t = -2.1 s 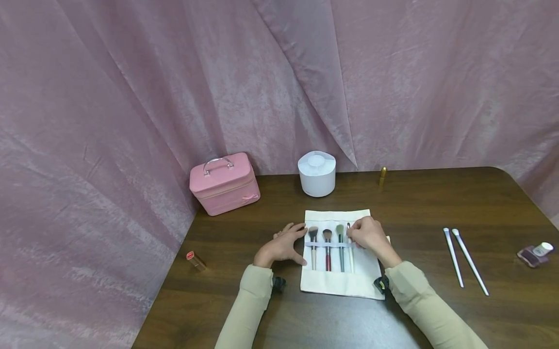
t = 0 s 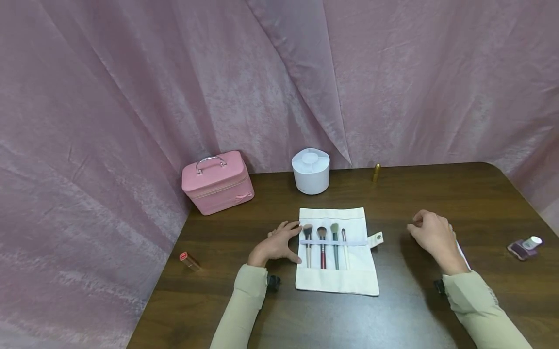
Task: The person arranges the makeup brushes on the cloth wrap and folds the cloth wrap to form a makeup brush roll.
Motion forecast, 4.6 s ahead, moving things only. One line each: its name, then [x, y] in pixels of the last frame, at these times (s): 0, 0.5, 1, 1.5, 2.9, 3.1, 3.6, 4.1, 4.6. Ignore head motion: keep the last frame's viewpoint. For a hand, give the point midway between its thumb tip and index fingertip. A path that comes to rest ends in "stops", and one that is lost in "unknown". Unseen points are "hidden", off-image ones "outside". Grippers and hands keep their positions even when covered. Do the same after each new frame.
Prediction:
slim lavender makeup brush: hidden hidden [441, 251] [427, 240] [374, 208] [366, 211] [360, 212] [356, 218] [354, 227]
right hand: [407, 223] [434, 234] [435, 233] [418, 219] [378, 197] [369, 199] [360, 202] [355, 205] [352, 211]

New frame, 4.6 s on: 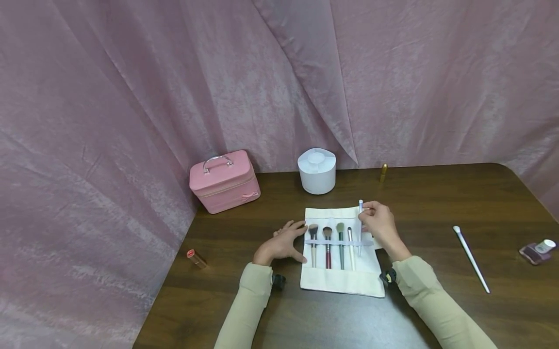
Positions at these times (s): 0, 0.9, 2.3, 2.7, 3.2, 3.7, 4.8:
slim lavender makeup brush: [360, 228] [358, 244] [360, 251] stops
right hand: [358, 211] [355, 221] [356, 232] [360, 221] [377, 216] [415, 219] unknown

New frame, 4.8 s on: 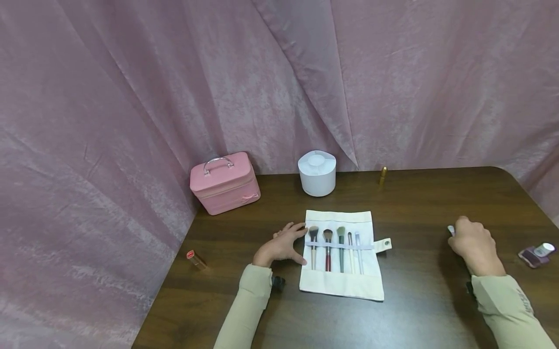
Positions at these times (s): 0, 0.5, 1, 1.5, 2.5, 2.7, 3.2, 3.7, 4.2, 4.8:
lavender makeup brush with rounded white tip: hidden [436, 241] [414, 223] [390, 205] [370, 218] [369, 222] [368, 238] [368, 248] stops

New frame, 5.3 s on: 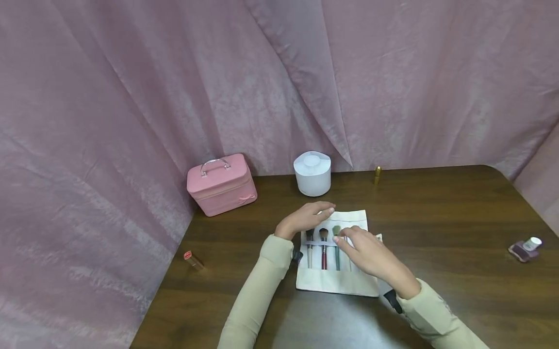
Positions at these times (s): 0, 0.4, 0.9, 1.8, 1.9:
right hand: [334, 237] [324, 257] [317, 272] [330, 280] [332, 279]

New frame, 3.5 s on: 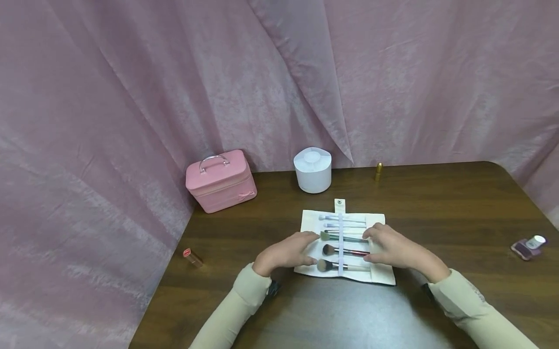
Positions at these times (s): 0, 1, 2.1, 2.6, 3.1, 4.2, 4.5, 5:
white cloth brush wrap: [344, 246] [343, 243] [342, 238] [342, 236] [342, 236] [342, 231] stops
left hand: [316, 247] [313, 264] [307, 239] [311, 232] [328, 252] [328, 232] [329, 223] [330, 220]
right hand: [360, 249] [371, 262] [370, 237] [366, 230] [364, 229] [352, 233] [351, 223] [350, 218]

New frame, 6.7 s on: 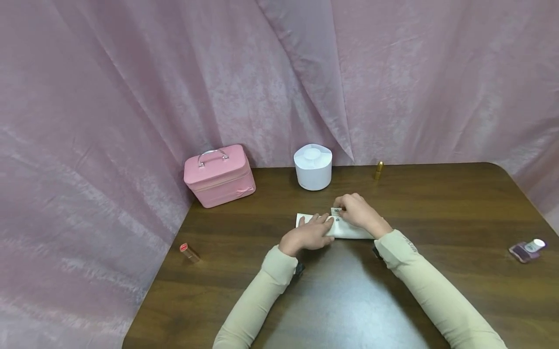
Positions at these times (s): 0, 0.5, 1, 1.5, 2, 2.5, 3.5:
right hand: [334, 211] [334, 215] [338, 220] stops

